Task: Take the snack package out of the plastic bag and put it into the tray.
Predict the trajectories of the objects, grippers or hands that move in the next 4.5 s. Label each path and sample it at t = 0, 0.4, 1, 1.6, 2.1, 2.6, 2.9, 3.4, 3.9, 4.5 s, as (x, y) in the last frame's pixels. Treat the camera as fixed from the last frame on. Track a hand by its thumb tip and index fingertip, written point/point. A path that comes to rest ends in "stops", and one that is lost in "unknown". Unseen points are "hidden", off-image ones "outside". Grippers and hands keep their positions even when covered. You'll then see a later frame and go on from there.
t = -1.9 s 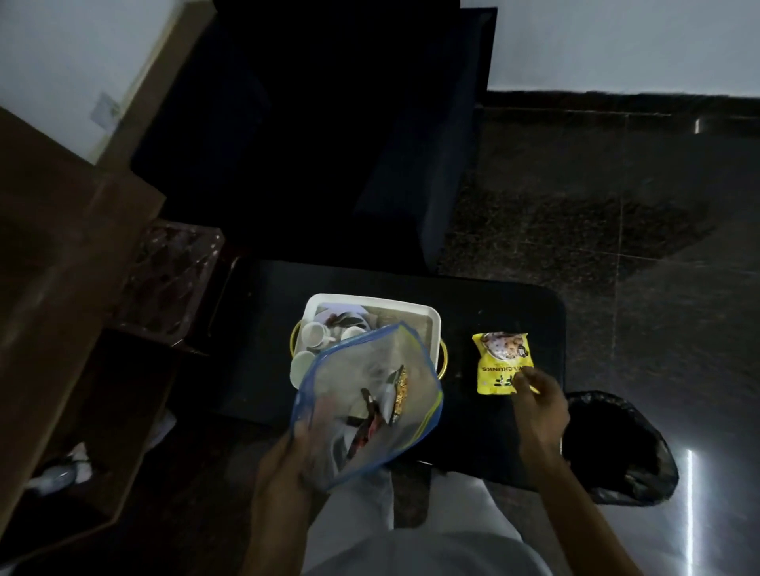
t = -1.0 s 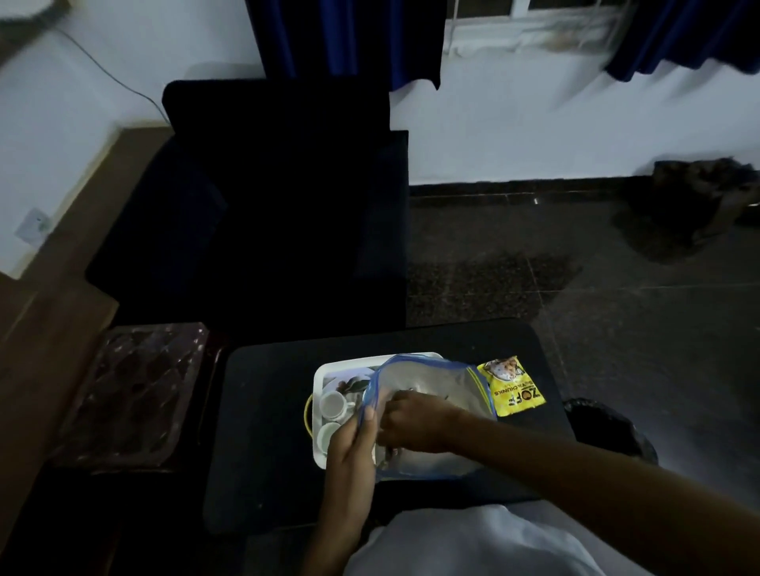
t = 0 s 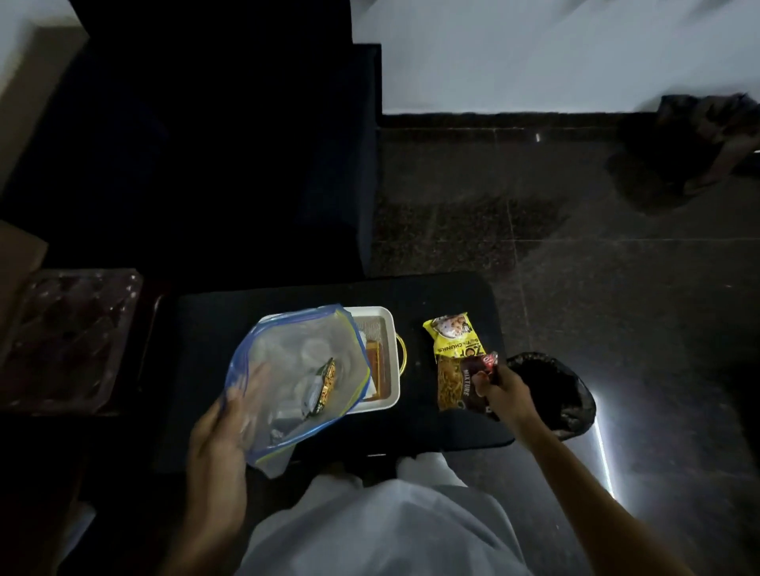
clear zip bag with blue seal: (297, 386) (313, 401) (319, 419) (320, 437) (291, 417) hidden hidden hidden hidden (393, 378)
maroon Haldiram's mixture packet: (467, 382) (453, 406) (452, 394) (460, 400) stops
green snack packet: (321, 387) (356, 393) (357, 410) hidden hidden hidden hidden hidden (427, 300) (427, 300)
left hand: (243, 385)/(275, 370) (270, 422)/(275, 408) (268, 448)/(290, 421) (253, 427)/(282, 399) (232, 417)/(260, 394) unknown
right hand: (478, 377)/(478, 375) (467, 398)/(470, 398) (475, 390)/(482, 391) (330, 412)/(319, 399) (284, 428)/(286, 416) unknown

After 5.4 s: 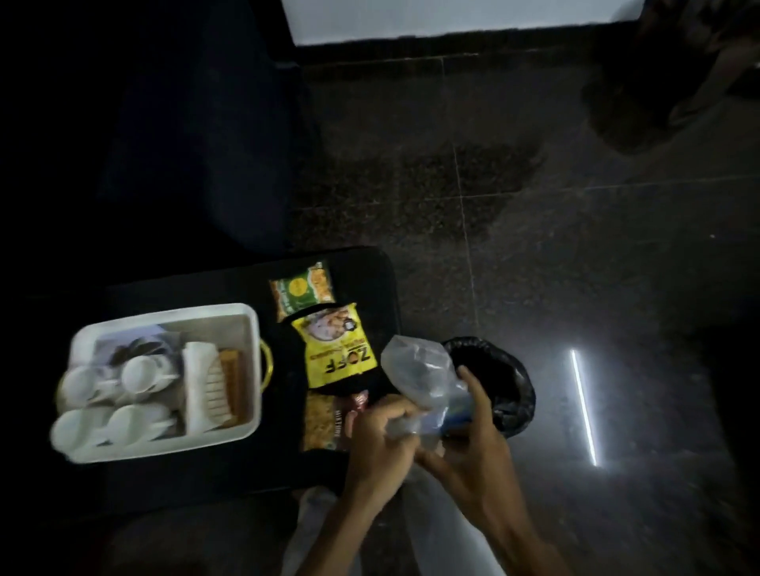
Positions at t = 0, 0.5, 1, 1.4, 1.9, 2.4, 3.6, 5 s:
clear zip bag with blue seal: (425, 386) (481, 366) (457, 381) (451, 388) stops
maroon Haldiram's mixture packet: (332, 422) (332, 422) (332, 422) (332, 422) (332, 422) (309, 432) (99, 326) (91, 327)
left hand: (419, 433)/(438, 409) (480, 393)/(481, 379) (463, 420)/(456, 398) (418, 429)/(426, 409) (302, 451)/(303, 422) (280, 464)/(287, 455) (79, 338)/(77, 336) (290, 354)/(299, 328)
right hand: (410, 445)/(456, 368) (479, 415)/(479, 389) (466, 423)/(466, 403) (446, 414)/(448, 400) (333, 445)/(370, 400) (311, 452)/(317, 426) (99, 337)/(118, 325) (326, 369)/(351, 354)

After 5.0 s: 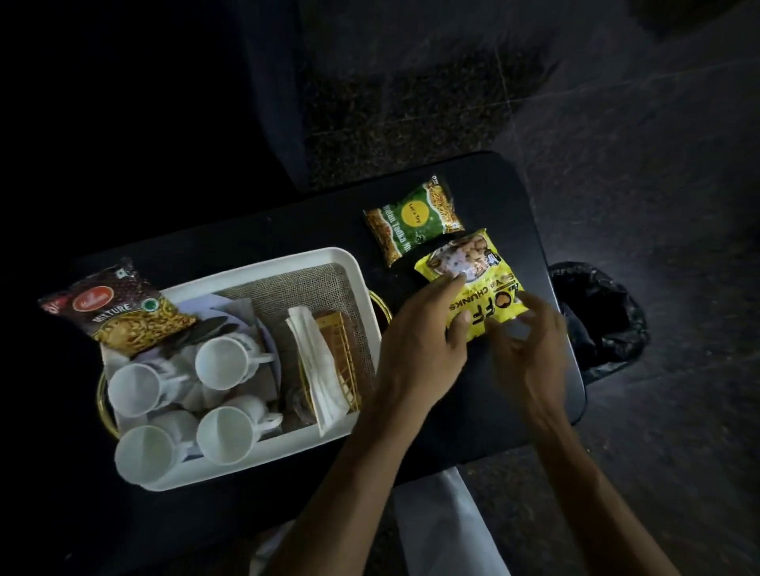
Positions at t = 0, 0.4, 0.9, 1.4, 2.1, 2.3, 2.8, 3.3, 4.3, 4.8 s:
yellow Zoff soya chunks packet: (473, 281) (489, 280) (495, 302) (435, 300) (232, 258) (228, 265) (231, 271) stops
green snack packet: (413, 219) (413, 219) (413, 219) (413, 219) (413, 219) (413, 219) (413, 219) (413, 219) (429, 230) (380, 221)
left hand: (464, 305)/(461, 267) (475, 312)/(464, 266) (460, 315)/(454, 281) (398, 318)/(394, 278) (177, 297)/(176, 282) (185, 307)/(180, 288) (194, 307)/(189, 285) (254, 310)/(235, 266) (412, 234)/(402, 213) (352, 215)/(343, 207)
right hand: (489, 319)/(517, 295) (489, 303)/(508, 296) (508, 320)/(521, 319) (457, 312)/(477, 248) (227, 283)/(266, 258) (226, 285)/(261, 256) (241, 278)/(275, 241) (293, 277)/(317, 231) (430, 230)/(446, 230) (380, 229)/(401, 209)

